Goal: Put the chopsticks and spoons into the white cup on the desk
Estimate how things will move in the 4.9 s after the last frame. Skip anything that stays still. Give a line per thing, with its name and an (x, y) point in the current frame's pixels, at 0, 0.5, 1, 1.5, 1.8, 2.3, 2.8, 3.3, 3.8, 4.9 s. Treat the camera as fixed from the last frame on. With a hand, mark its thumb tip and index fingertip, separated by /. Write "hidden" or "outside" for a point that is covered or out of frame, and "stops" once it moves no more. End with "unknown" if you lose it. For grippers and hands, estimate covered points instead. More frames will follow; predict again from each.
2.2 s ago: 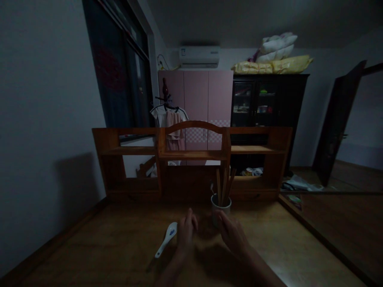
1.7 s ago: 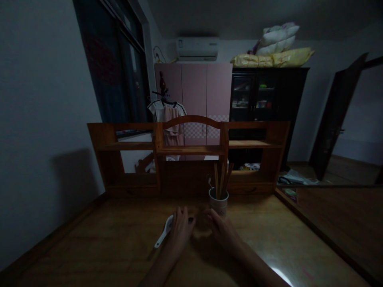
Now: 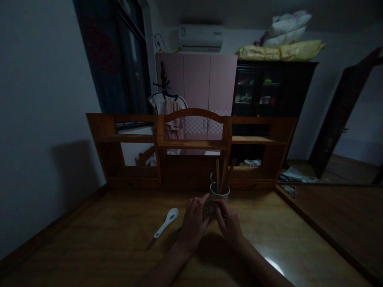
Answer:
metal spoon: (209, 211) (213, 207) (213, 206) (213, 206) (213, 206) (213, 207) (211, 203) stops
left hand: (208, 213)/(209, 195) (210, 213)/(212, 203) (208, 213)/(213, 205) (209, 212)/(213, 215) (208, 211)/(212, 215) (209, 212)/(214, 215) (206, 209)/(211, 217) (209, 212)/(211, 224) (213, 214)/(219, 212) (211, 216)/(216, 216)

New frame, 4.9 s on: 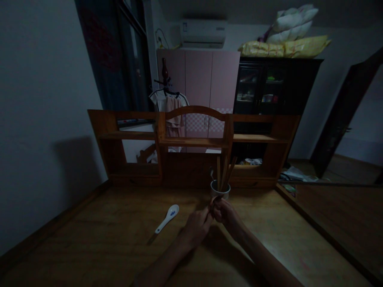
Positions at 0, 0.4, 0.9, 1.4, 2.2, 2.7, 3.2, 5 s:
metal spoon: (214, 200) (214, 202) (216, 203) (216, 204) (225, 200) (232, 178) (226, 183) hidden
left hand: (212, 213)/(217, 213) (213, 212)/(217, 212) (212, 210)/(215, 214) (213, 211)/(216, 214) (211, 208)/(211, 231) (214, 216)/(211, 233) (210, 219)/(212, 224) (212, 227)/(211, 233)
right hand: (216, 202)/(215, 205) (219, 199)/(217, 203) (222, 198)/(220, 200) (221, 197)/(220, 200) (237, 183)/(234, 184) (247, 164)/(246, 163) (231, 178)/(230, 180) (186, 195)/(182, 195)

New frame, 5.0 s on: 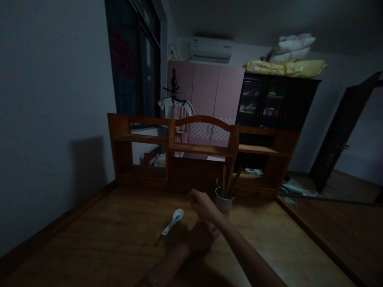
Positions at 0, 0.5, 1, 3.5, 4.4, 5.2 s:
white ceramic spoon: (174, 220) (174, 224) (186, 202) (221, 195) stops
right hand: (194, 200)/(190, 199) (182, 212)/(181, 210) (194, 196)/(188, 192) (237, 195)/(231, 189) (233, 199)/(231, 196) (216, 173)/(216, 171)

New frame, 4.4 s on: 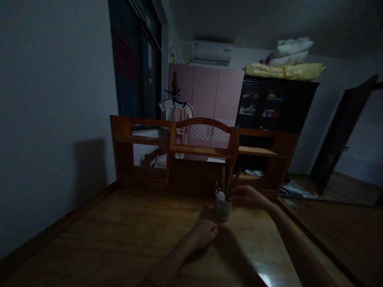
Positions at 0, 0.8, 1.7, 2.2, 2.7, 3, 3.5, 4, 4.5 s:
white cup: (223, 206) (223, 206) (223, 206) (223, 206) (230, 205) (233, 201) (229, 203) (220, 210) (220, 209)
bunch of wooden chopsticks: (229, 183) (229, 183) (229, 183) (229, 183) (237, 182) (239, 181) (227, 181) (205, 192) (205, 192)
left hand: (215, 230)/(215, 237) (217, 227)/(220, 228) (217, 228)/(222, 228) (219, 228)/(220, 238) (218, 215)/(217, 226) (217, 212)/(216, 219) (204, 197)/(206, 195) (204, 201)/(210, 197) (205, 206)/(208, 195)
right hand: (233, 200)/(231, 197) (216, 175)/(216, 172) (215, 179)/(212, 178) (257, 182)/(259, 171) (221, 213)/(227, 190) (220, 210)/(229, 196) (219, 217)/(222, 199) (212, 228)/(212, 205) (213, 224)/(215, 201)

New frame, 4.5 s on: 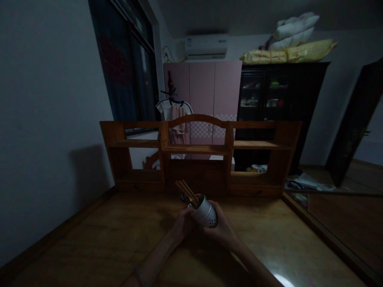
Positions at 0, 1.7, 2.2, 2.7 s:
white ceramic spoon: hidden (187, 213) (185, 215) (180, 217)
bunch of wooden chopsticks: (189, 195) (180, 197) (179, 197) (182, 207)

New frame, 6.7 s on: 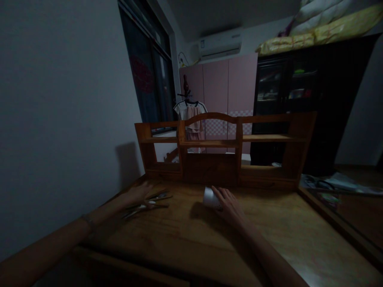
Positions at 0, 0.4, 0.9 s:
left hand: (158, 201)/(159, 185) (200, 195)/(198, 178) (210, 193)/(204, 175)
right hand: (217, 208)/(214, 187) (211, 208)/(214, 184) (213, 203)/(221, 181)

